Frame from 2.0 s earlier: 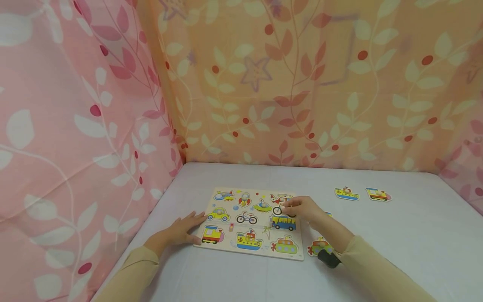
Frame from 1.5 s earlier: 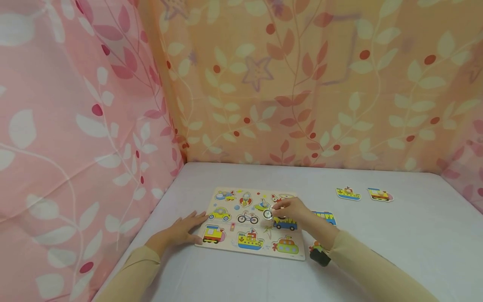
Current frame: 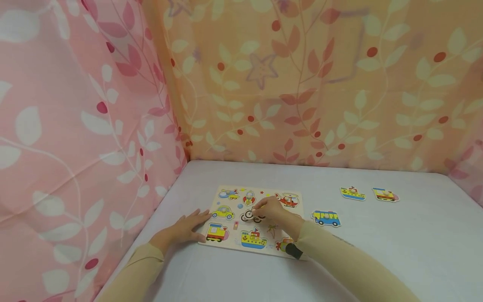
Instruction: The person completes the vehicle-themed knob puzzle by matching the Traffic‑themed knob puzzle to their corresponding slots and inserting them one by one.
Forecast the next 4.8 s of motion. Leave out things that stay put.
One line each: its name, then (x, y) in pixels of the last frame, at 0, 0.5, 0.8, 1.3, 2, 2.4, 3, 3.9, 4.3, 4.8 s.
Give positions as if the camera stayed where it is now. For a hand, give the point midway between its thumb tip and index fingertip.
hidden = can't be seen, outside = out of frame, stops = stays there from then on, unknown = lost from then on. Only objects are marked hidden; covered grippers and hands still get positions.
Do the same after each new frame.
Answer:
right hand: (252, 213) (249, 214) (248, 216) (250, 217) (262, 211) (279, 206) (307, 206) (339, 207) (332, 210) (327, 217)

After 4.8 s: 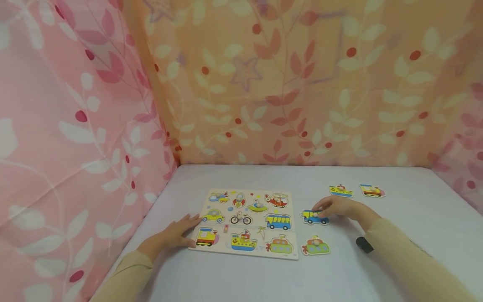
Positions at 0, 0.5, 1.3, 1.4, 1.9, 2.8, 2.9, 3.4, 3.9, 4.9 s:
blue bus puzzle piece: (315, 217) (315, 217) (311, 214) (309, 214) (297, 216) (282, 220) (281, 220) stops
right hand: (317, 216) (316, 219) (312, 215) (310, 215) (297, 216) (282, 220) (281, 220) (278, 221) (279, 221) (322, 203)

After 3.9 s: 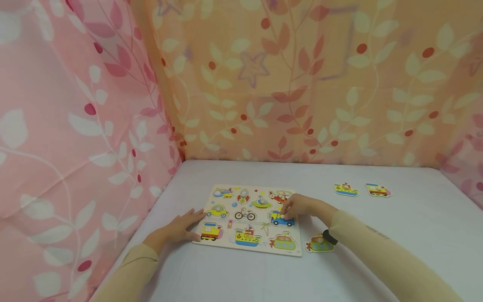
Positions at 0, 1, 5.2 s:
right hand: (283, 218) (327, 201) unknown

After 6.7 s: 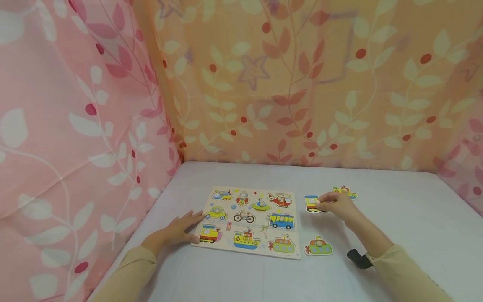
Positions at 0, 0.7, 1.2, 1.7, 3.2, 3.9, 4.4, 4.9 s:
train puzzle piece: (317, 204) (297, 209) (281, 213) (263, 222) (220, 229) (210, 233) stops
right hand: (316, 206) (296, 209) (279, 214) (261, 224) (217, 231) (208, 236) (227, 221) (265, 211)

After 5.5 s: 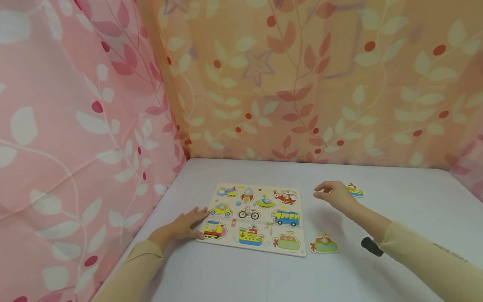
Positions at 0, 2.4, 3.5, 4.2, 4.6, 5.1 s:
yellow and blue ship puzzle piece: (353, 190) hidden (318, 195) (299, 201) (291, 204) (281, 212)

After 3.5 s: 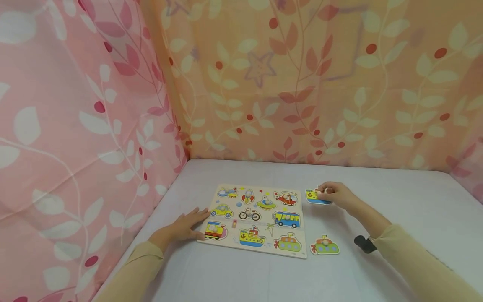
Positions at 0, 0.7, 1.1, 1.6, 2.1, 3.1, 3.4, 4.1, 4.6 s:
yellow and blue ship puzzle piece: (319, 196) (300, 202) (292, 206) (282, 214) (271, 222) (257, 236) (252, 237) stops
right hand: (317, 195) (298, 202) (289, 206) (280, 212) (270, 221) (254, 236) (250, 237) (268, 224) (292, 221)

